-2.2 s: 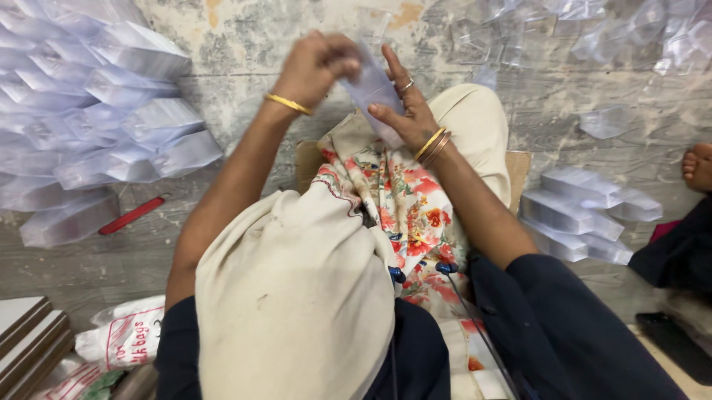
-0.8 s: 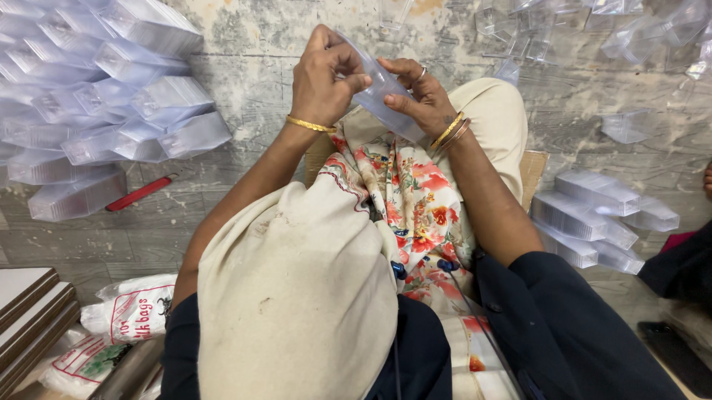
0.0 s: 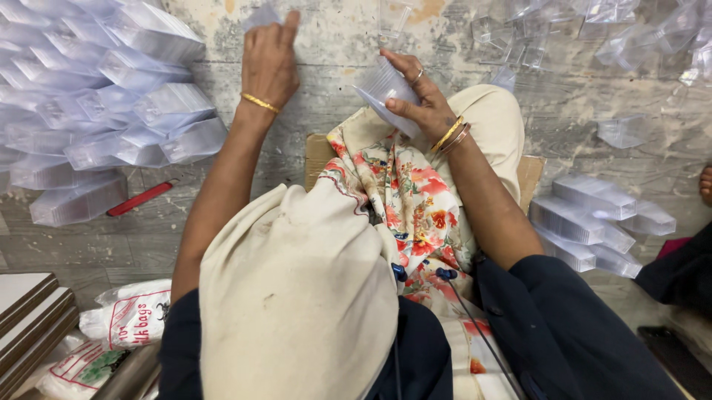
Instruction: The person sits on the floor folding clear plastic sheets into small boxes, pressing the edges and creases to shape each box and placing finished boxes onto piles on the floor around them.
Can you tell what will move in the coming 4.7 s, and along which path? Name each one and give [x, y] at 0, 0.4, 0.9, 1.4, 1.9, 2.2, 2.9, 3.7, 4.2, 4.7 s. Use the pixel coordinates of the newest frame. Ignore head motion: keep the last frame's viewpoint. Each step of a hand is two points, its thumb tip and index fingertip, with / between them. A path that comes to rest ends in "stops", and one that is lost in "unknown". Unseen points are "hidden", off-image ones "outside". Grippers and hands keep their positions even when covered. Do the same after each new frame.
tall stack of clear plastic boxes: [263, 18] [263, 26] [263, 26] [263, 26] [263, 26] [246, 9] [250, 29] stops
left hand: [288, 47]/[291, 4] [368, 92]/[372, 85] [367, 84]/[368, 64] [370, 83]/[357, 79] [338, 70]/[328, 17] [272, 38]/outside [362, 88]/[366, 77] [343, 61]/[338, 47] [333, 0]/[318, 27] [384, 109]/[392, 46]
right hand: [387, 106]/[385, 53] [385, 108]/[387, 70] [390, 98]/[400, 62] [392, 90]/[400, 72] [396, 88]/[404, 69] [407, 95]/[407, 56] [390, 94]/[396, 67] [395, 95]/[398, 47] stops

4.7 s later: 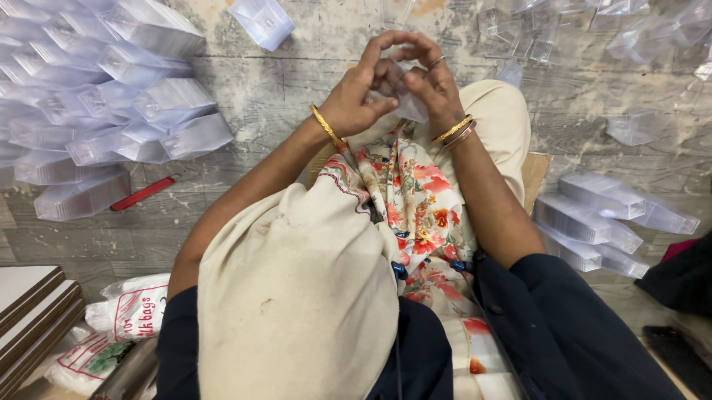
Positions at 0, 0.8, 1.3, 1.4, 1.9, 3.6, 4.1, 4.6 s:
tall stack of clear plastic boxes: [261, 21] [261, 21] [261, 21] [261, 21] [261, 21] [253, 28] [237, 57] [179, 73]
short stack of clear plastic boxes: [407, 93] [401, 88] [404, 84] [402, 81] [398, 88] [432, 76] [432, 64] [432, 63]
left hand: [394, 102]/[403, 38] [382, 89]/[381, 32] [372, 91]/[371, 65] [372, 92]/[366, 69] [374, 96]/[372, 57] [286, 23]/outside [281, 69]/[231, 57] [262, 48]/[189, 7]
right hand: [407, 83]/[407, 37] [398, 91]/[409, 67] [395, 100]/[404, 76] [394, 99]/[402, 76] [395, 95]/[406, 58] [456, 42]/[432, 37] [455, 42]/[439, 34] [454, 38]/[445, 33]

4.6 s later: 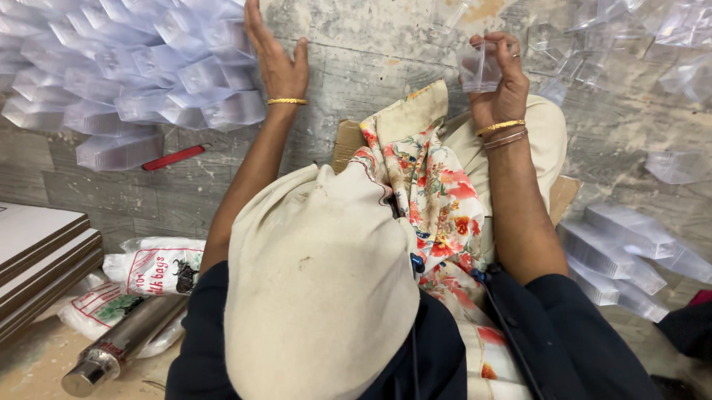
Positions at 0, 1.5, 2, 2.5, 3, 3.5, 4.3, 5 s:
short stack of clear plastic boxes: [478, 67] outside [479, 59] [474, 44] [478, 50] [474, 40] [445, 24] [386, 6]
left hand: [311, 29]/outside outside unknown
right hand: [507, 44]/[498, 38] [436, 49]/outside [450, 73]/[494, 18] [448, 71]/[483, 9] [447, 66]/[488, 9] [445, 64]/[485, 9] [469, 60]/outside [443, 96]/[470, 11]

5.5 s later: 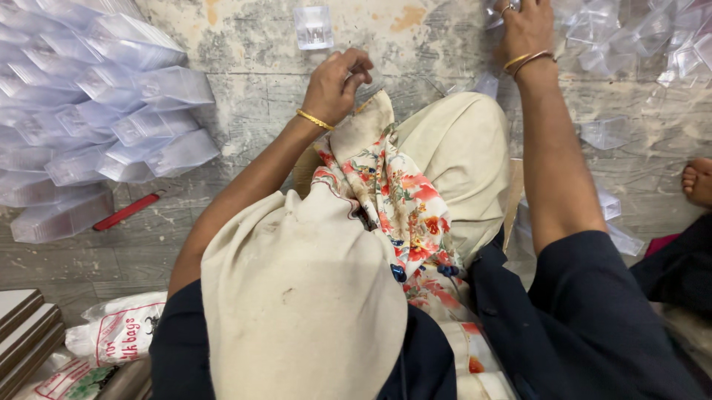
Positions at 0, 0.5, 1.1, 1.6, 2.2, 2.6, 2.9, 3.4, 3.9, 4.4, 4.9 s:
short stack of clear plastic boxes: [314, 27] [321, 25] [360, 24] [390, 62] [284, 15] [267, 21] stops
small stack of clear plastic boxes: hidden hidden hidden hidden hidden [495, 26] [435, 46] [397, 71] [378, 63] [365, 37] [406, 81]
clear plastic box: [501, 11] [444, 42] [402, 68] [400, 71] hidden hidden hidden hidden hidden hidden hidden
left hand: [362, 73]/[367, 63] [334, 35]/[329, 7] [355, 48]/[353, 40] [364, 80]/[368, 61] [294, 43]/[295, 17] [369, 108]/[387, 83] [351, 49]/[349, 41] [379, 100]/[391, 82] [362, 84]/[373, 67] [348, 60]/[356, 44] [379, 96]/[391, 88]
right hand: [508, 32]/[496, 6] [434, 61]/[471, 2] [389, 92]/[405, 40] [383, 98]/[398, 44] [455, 82]/[483, 38] [472, 58]/[517, 2] [421, 66]/[440, 25] [389, 101]/[405, 40] unknown

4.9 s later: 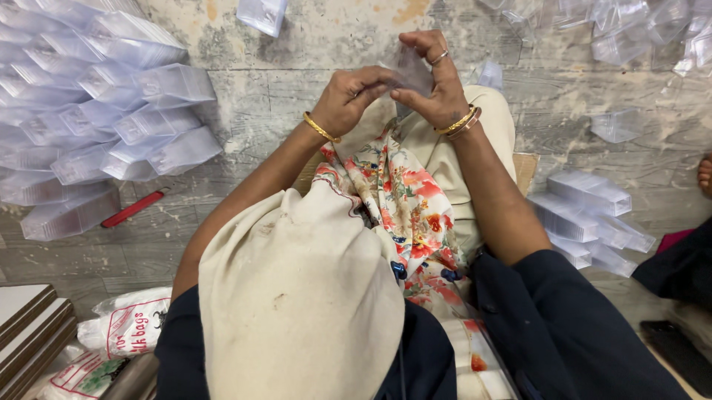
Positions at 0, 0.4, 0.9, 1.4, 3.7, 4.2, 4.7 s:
small stack of clear plastic boxes: [409, 71] [408, 66] [407, 63] [385, 31] [428, 34] [362, 29] [349, 11]
left hand: [382, 87]/[394, 79] [368, 69]/[377, 65] [385, 82]/[393, 74] [353, 46]/[362, 37] [386, 67]/[380, 45] [357, 47]/[356, 45] [337, 38]/[338, 21]
right hand: [394, 95]/[407, 37] [396, 93]/[420, 30] [398, 96]/[416, 39] [414, 64]/[445, 16] [401, 60]/outside unknown

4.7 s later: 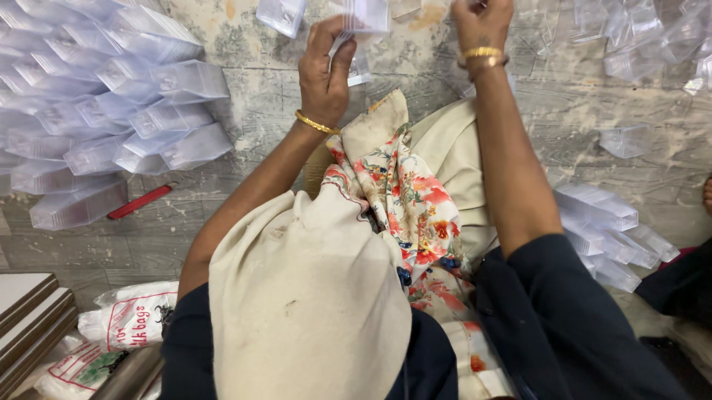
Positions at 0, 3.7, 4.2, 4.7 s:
small stack of clear plastic boxes: [365, 16] [369, 17] [347, 10] [362, 16]
left hand: [352, 42]/[354, 25] [353, 38]/[361, 21] [332, 25]/[339, 8] [349, 39]/[356, 24]

